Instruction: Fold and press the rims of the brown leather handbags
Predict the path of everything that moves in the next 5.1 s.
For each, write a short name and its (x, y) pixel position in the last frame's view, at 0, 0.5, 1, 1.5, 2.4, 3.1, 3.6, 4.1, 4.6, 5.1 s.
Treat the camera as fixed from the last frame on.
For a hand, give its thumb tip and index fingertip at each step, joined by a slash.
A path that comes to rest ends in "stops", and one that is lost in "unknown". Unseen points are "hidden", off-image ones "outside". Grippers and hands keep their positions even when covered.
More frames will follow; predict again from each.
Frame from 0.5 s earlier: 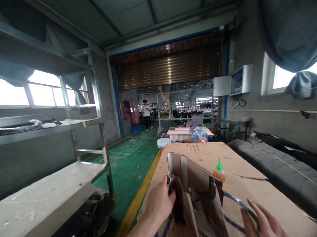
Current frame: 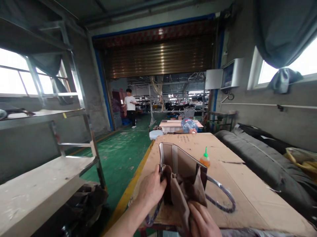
brown leather handbag: (183, 184) (167, 183) (168, 186) (171, 185) (171, 184) (170, 181) (166, 190) (166, 193) (163, 199) (160, 221)
left hand: (165, 177)/(163, 170) (150, 185)/(154, 174) (150, 185)/(154, 177) (153, 187)/(154, 179) (148, 188)/(151, 178) (145, 188)/(148, 179) (147, 177)/(151, 170) (151, 169)/(151, 167) (149, 175)/(150, 172) (150, 184)/(155, 176)

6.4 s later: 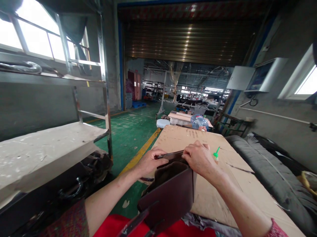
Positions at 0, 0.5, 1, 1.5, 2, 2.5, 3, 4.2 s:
brown leather handbag: (168, 191) (171, 190) (172, 189) (173, 188) (173, 190) (180, 188) stops
left hand: (168, 161)/(169, 158) (172, 157)/(173, 158) (174, 158)/(174, 159) (174, 158)/(175, 160) (184, 156)/(184, 157) (188, 157)/(185, 159) (189, 158)/(186, 161) (201, 154)/(202, 154)
right hand: (184, 154)/(186, 159) (188, 153)/(189, 157) (192, 152)/(192, 155) (192, 151)/(191, 150) (194, 152)/(192, 155) (204, 156)/(202, 154) (206, 154)/(205, 155) (209, 169)/(206, 166)

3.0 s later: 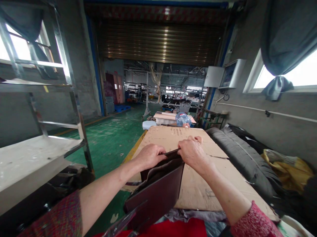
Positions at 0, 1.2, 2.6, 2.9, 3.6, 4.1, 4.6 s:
brown leather handbag: (158, 188) (154, 189) (162, 169) (157, 172) (180, 187) stops
left hand: (166, 157)/(164, 160) (177, 151)/(179, 151) (163, 149)/(166, 150) (162, 150)/(163, 151) (165, 154)/(163, 155) (165, 154)/(164, 155) (168, 155)/(169, 158)
right hand: (182, 150)/(181, 152) (179, 165)/(177, 162) unknown

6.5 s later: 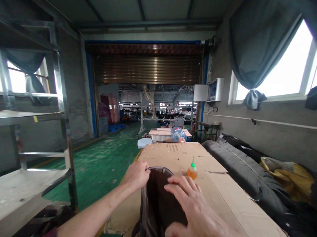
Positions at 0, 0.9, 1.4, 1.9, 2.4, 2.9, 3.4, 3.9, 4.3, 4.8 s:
brown leather handbag: (163, 205) (167, 203) (170, 212) (171, 212) (169, 207) (168, 204) (165, 204) stops
left hand: (147, 170)/(148, 174) (135, 181)/(140, 169) (158, 182)/(162, 174) (158, 181)/(157, 176) (163, 179)/(159, 179) (161, 172)/(159, 175) (160, 171)/(158, 174) (160, 171)/(158, 173) (159, 171)/(157, 174) (153, 173)/(152, 174)

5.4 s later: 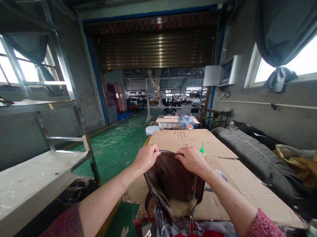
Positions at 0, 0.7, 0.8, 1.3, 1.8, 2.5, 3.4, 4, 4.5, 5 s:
brown leather handbag: (175, 184) (175, 184) (175, 185) (176, 185) (175, 185) (179, 192) (183, 193) stops
left hand: (160, 153)/(158, 155) (160, 153)/(158, 155) (160, 153)/(158, 155) (161, 154)/(160, 154) (161, 154)/(160, 155) (154, 160)/(155, 155) (160, 155)/(161, 155) (163, 156)/(162, 156) (161, 153)/(162, 155) (161, 153)/(161, 154)
right hand: (177, 155)/(178, 159) (175, 156)/(176, 158) (173, 156)/(173, 157) (170, 156)/(168, 155) (166, 154)/(165, 155) (173, 156)/(174, 159) stops

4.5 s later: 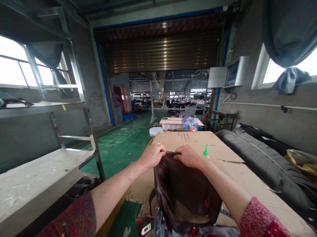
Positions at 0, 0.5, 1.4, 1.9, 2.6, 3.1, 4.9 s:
brown leather handbag: (187, 193) (187, 193) (186, 192) (185, 192) (183, 193) (181, 194) (186, 174)
left hand: (164, 153)/(165, 155) (164, 153)/(164, 155) (164, 154)/(164, 156) (161, 154)/(161, 154) (160, 154)/(163, 154) (161, 157)/(162, 152) (177, 131)/(176, 116)
right hand: (175, 158)/(178, 161) (175, 157)/(179, 161) (173, 155)/(172, 155) (173, 155)/(172, 155) (167, 154)/(170, 156) (166, 156)/(168, 156) (196, 134)/(195, 133)

